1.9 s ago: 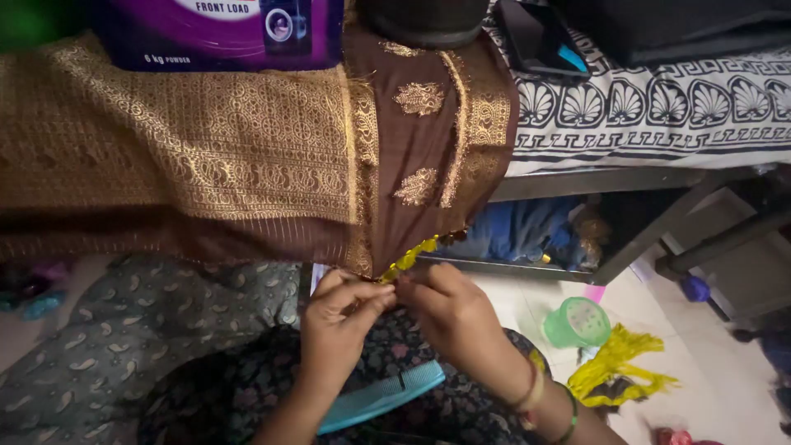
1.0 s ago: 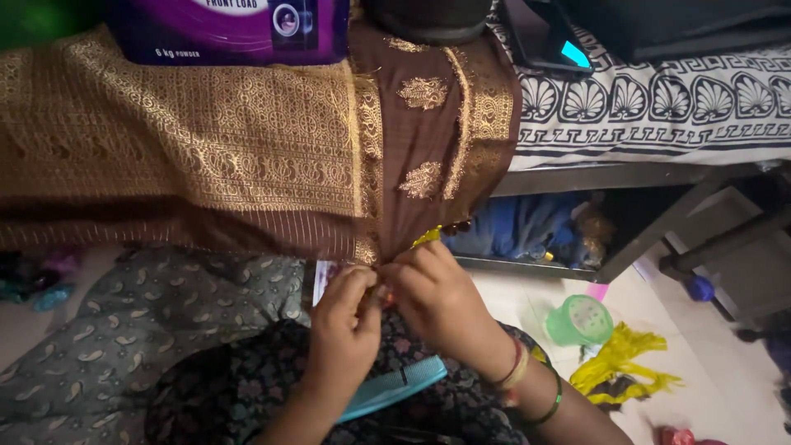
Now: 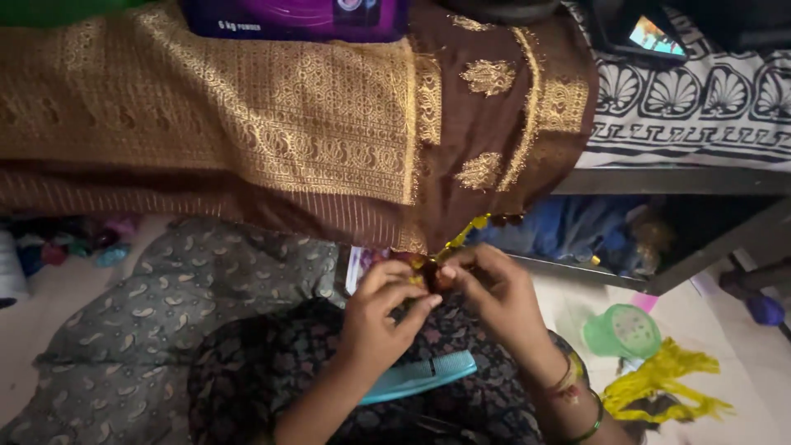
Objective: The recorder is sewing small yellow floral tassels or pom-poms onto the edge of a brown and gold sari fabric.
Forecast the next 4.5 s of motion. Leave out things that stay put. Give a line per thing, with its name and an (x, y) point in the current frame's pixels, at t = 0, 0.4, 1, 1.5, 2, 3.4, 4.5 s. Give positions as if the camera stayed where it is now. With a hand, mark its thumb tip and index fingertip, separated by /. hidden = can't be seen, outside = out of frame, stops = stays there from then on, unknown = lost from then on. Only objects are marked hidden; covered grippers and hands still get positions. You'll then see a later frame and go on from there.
brown and gold sari: (331, 138) (326, 145) (331, 141) (331, 139) (333, 140) (330, 130) (334, 116)
dark brown thread bundle: (431, 274) (422, 270) (426, 275) (421, 283) (415, 292) (428, 271) (413, 251)
left hand: (433, 301)/(422, 292) (405, 270)/(406, 258) (411, 254)/(401, 258) (429, 275)/(428, 262) (414, 273)/(414, 273) (419, 271)/(415, 269) (409, 241)/(406, 241)
right hand: (449, 272)/(447, 269) (454, 274)/(452, 261) (469, 279)/(444, 261) (468, 279)/(445, 260) (431, 283)/(423, 262) (445, 280)/(446, 277) unknown

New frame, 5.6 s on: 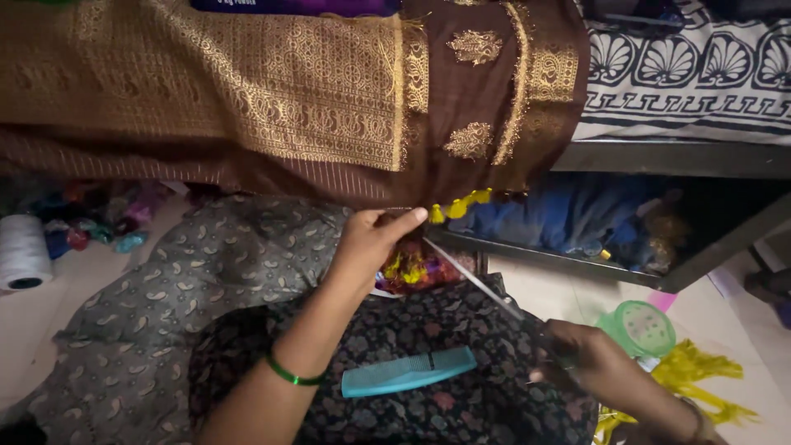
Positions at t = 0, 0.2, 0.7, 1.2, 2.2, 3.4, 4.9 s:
brown and gold sari: (319, 105) (318, 105) (320, 111) (316, 116) (331, 118) (331, 118) (325, 130)
black-handled scissors: (513, 309) (541, 294) (525, 270) (495, 254) hidden hidden hidden
dark brown thread bundle: (414, 241) (415, 246) (417, 255) (408, 258) hidden hidden hidden
left hand: (417, 214)/(416, 214) (418, 214)/(413, 215) (416, 239)/(420, 234) (416, 245)/(423, 246) (422, 282)/(436, 291) (415, 297)/(412, 277) (433, 240)/(429, 236)
right hand: (534, 380)/(538, 361) (560, 362)/(577, 345) (543, 332)/(555, 289) (515, 318)/(530, 269) unknown

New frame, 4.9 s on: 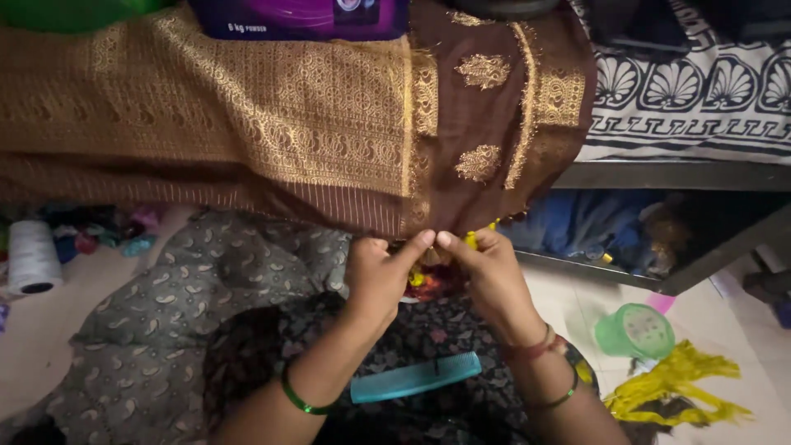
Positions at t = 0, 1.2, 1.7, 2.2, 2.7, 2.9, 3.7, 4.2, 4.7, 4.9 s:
brown and gold sari: (328, 130) (343, 119) (343, 117) (345, 107) (321, 114) stops
black-handled scissors: hidden hidden (466, 417) (518, 359) (585, 284) (591, 278) (576, 268) (562, 256) stops
left hand: (430, 237)/(426, 234) (449, 215)/(466, 221) (483, 225)/(492, 232) (463, 263)/(462, 258) (459, 226)/(464, 219) (462, 234)/(464, 229) (434, 222)/(437, 230) (440, 237)/(442, 241) (439, 232)/(444, 235) (440, 230)/(445, 232)
right hand: (450, 238)/(448, 252) (535, 431)/(527, 416) unknown

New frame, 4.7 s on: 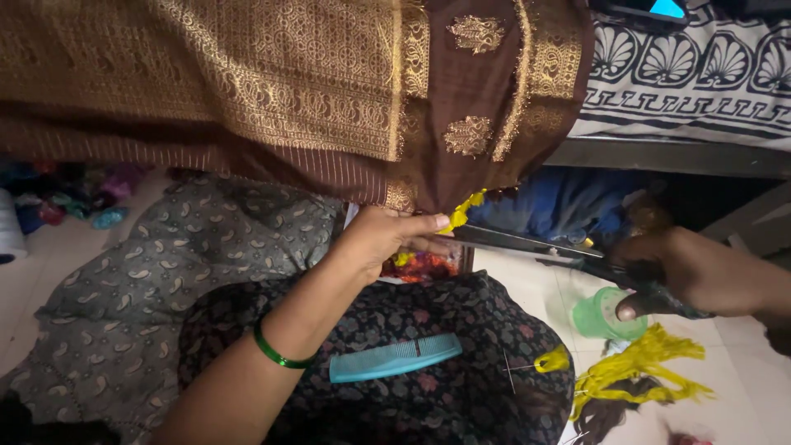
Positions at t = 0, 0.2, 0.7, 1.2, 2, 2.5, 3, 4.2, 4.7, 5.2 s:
brown and gold sari: (315, 94) (319, 93) (319, 91) (334, 108) (336, 104) (325, 100) stops
black-handled scissors: (581, 260) (583, 257) (585, 256) (560, 321) (625, 264) (578, 232) (566, 224) (570, 231) (582, 234) (590, 241)
left hand: (441, 222)/(445, 225) (443, 221)/(446, 222) (443, 218)/(447, 223) (367, 235)/(364, 227) (438, 210)/(441, 191) (436, 195)/(450, 188) (447, 204)/(442, 209) (425, 197)/(434, 190) (438, 205)/(439, 201) (440, 210)/(439, 207)
right hand: (632, 303)/(614, 266) (620, 307)/(610, 272) (626, 305)/(609, 271) (597, 382)/(584, 353) (604, 360)/(626, 316) (584, 331)/(608, 277) (576, 327)/(594, 291) (572, 334)/(595, 286) (569, 322)/(594, 293) (568, 329)/(592, 299)

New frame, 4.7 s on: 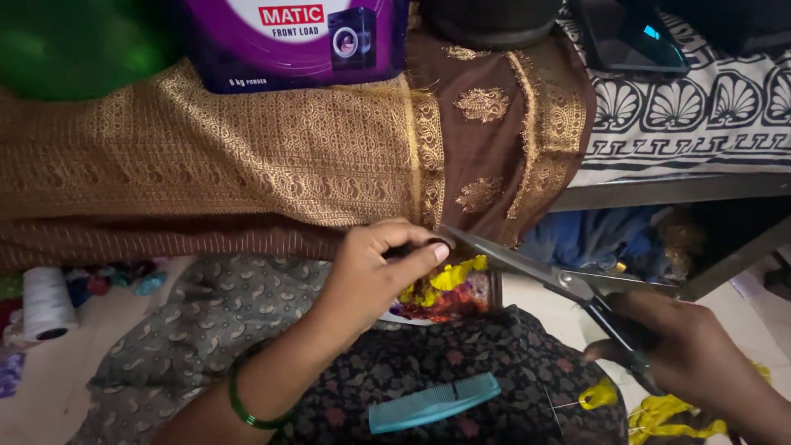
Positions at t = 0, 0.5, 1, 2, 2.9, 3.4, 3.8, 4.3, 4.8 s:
brown and gold sari: (330, 168) (331, 168) (329, 169) (341, 170) (351, 162) (337, 163) (350, 174) (365, 161) (362, 164)
black-handled scissors: (571, 284) (573, 290) (560, 287) (608, 309) hidden hidden hidden hidden hidden
left hand: (441, 255)/(442, 250) (444, 259)/(443, 255) (428, 245)/(434, 241) (447, 268)/(451, 255) (414, 241)/(421, 257) (431, 259)/(446, 267) (451, 270)/(454, 256) (494, 270)/(500, 273) (512, 393)/(521, 374)
right hand: (592, 356)/(614, 322) (591, 363)/(613, 329) (589, 369)/(601, 321) (623, 381)/(641, 337) (564, 431)/(568, 405) (556, 439)/(556, 414) (620, 418)/(625, 404) (581, 408)/(584, 396) (521, 381)/(523, 373)

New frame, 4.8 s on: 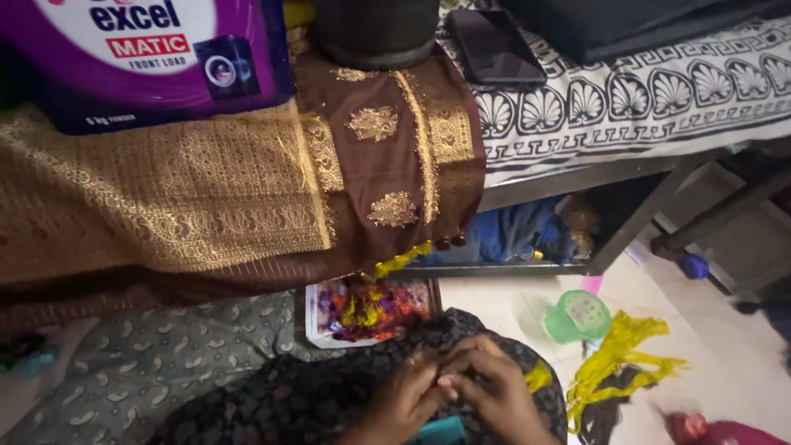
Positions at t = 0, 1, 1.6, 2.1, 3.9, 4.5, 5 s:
light blue comb: (439, 431) (439, 431) (439, 431) outside (269, 411) (266, 416) outside
dark brown thread bundle: (441, 375) (434, 375) (402, 391) (301, 381) hidden hidden hidden
left hand: (446, 394)/(451, 374) (398, 401)/(388, 400) (383, 390)/(387, 387) (293, 388)/(295, 379) unknown
right hand: (450, 381)/(451, 373) (490, 352)/(491, 351) (416, 397)/(418, 380) (414, 443)/(393, 431) (290, 405)/(297, 392) (293, 416)/(295, 405) (282, 441)/(285, 431)

